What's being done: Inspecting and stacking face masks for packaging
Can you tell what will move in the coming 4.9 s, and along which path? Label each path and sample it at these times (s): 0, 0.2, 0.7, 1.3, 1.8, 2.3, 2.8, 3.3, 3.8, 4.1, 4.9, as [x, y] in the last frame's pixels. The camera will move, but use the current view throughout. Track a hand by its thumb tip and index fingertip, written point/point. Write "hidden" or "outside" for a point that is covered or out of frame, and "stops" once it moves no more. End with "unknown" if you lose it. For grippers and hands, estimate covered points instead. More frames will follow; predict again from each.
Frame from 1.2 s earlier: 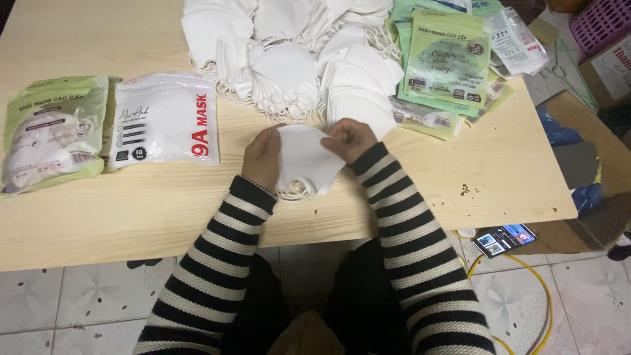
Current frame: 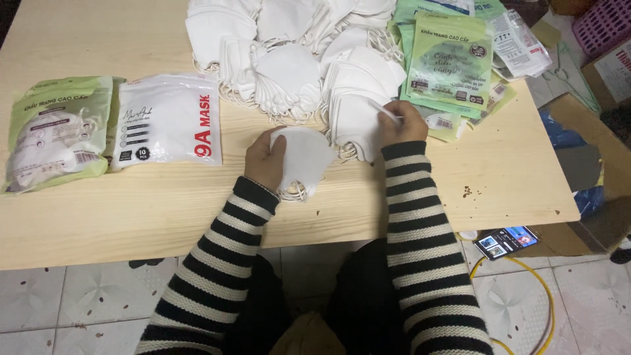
small bunch of white face masks: [358, 124] [358, 118] [326, 144] [332, 141] [340, 140] [316, 155] [306, 159] hidden hidden hidden hidden
white folded face mask: hidden hidden [358, 108] [358, 108] [358, 108] [358, 108] [358, 108] [358, 108] [358, 108] [353, 115] [338, 120]
left hand: [283, 137]/[286, 129] [276, 136]/[279, 126] [277, 130]/[286, 123] [270, 134]/[269, 118] [271, 134]/[269, 117] [282, 130]/[275, 116] [300, 145]/[275, 111] [292, 152]/[300, 139] [293, 148]/[299, 139] [292, 144]/[297, 138] [262, 118]/[291, 136]
right hand: [382, 113]/[386, 109] [388, 105]/[397, 101] [340, 125]/[347, 119] [350, 125]/[356, 120] [353, 125]/[362, 117] [326, 139]/[332, 130] [305, 154]/[312, 135] [366, 123]/[392, 95] [362, 125]/[396, 91] [373, 117]/[384, 107] [361, 108]/[365, 106]

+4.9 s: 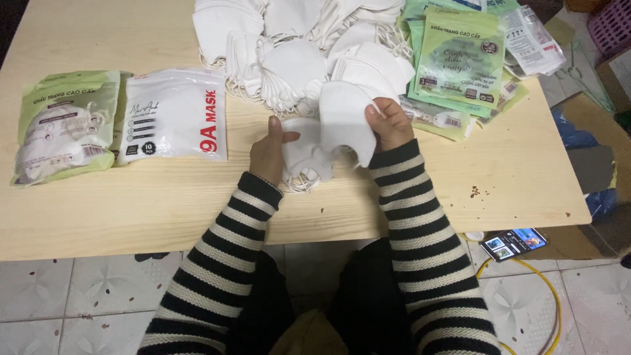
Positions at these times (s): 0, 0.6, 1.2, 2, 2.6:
white folded face mask: [347, 120] [318, 152] hidden hidden hidden
white folded face mask: hidden [365, 103] [360, 112] [312, 150] [312, 148]
left hand: [269, 115]/[298, 134] [296, 135]/[297, 144] [290, 139]/[285, 131] [289, 132]/[299, 134] [285, 130]/[295, 140]
right hand: [369, 106]/[374, 105] [355, 120]/[358, 114] [388, 100]/[390, 102] [333, 128]/[336, 125] [362, 124]/[381, 100]

